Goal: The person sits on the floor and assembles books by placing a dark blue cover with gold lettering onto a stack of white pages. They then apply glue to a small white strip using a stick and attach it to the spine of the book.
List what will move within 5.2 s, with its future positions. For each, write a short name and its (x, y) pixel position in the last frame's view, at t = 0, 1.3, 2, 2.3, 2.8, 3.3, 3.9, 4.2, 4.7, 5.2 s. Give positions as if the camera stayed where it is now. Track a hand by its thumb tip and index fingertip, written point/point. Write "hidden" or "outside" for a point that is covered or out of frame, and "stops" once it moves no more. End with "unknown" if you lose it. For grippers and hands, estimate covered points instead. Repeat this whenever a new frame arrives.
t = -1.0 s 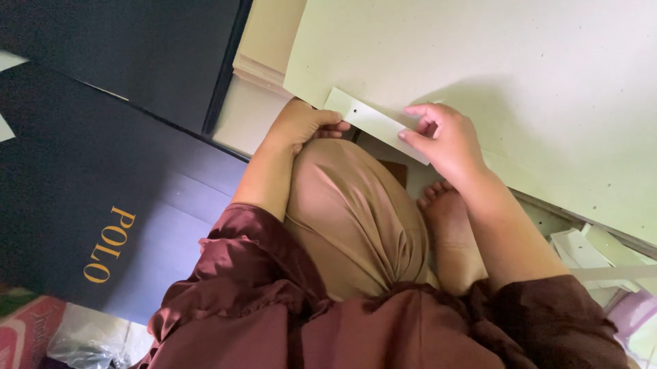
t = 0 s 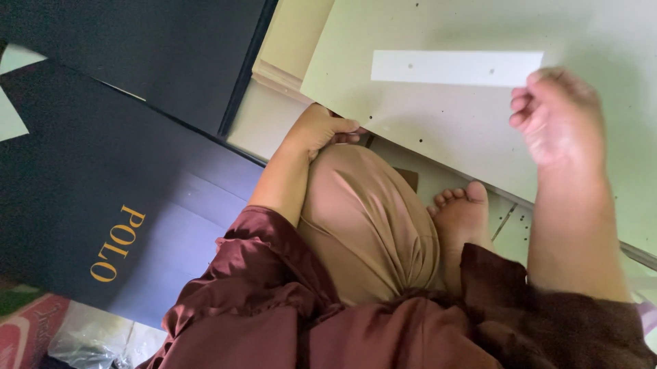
white paper strip with two holes: (457, 68) (398, 128) (397, 127) (397, 126) stops
large white paper sheet: (508, 103) (495, 106) (494, 106) (493, 105) (493, 105) (491, 106) (485, 109) stops
left hand: (359, 127)/(362, 122) (344, 110)/(336, 107) (343, 109)/(336, 108) (344, 107)/(336, 107) (342, 107)/(335, 108) (340, 110)/(333, 109) stops
right hand: (530, 84)/(532, 83) (443, 159)/(453, 139) (436, 160)/(449, 138) (436, 159)/(447, 134) (430, 159)/(441, 133) stops

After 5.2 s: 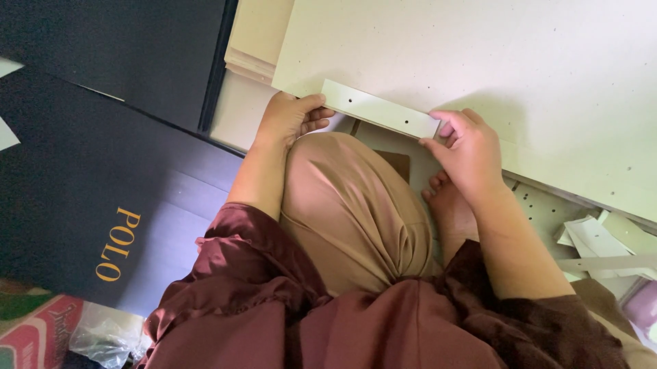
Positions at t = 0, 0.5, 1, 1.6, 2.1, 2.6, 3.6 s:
large white paper sheet: (480, 85) (480, 85) (487, 81) (489, 82) (489, 83) (495, 81) (491, 88)
left hand: (322, 100)/(317, 99) (322, 101)/(317, 99) (325, 96)/(319, 95) (327, 92)/(321, 91) (329, 93)/(322, 93) (332, 93)/(328, 97) (339, 84)/(330, 103)
right hand: (421, 143)/(434, 117) (421, 141)/(434, 118) (426, 140)/(433, 117) (432, 132)/(436, 109) (432, 130)/(420, 124) (430, 135)/(412, 117) (423, 142)/(412, 122)

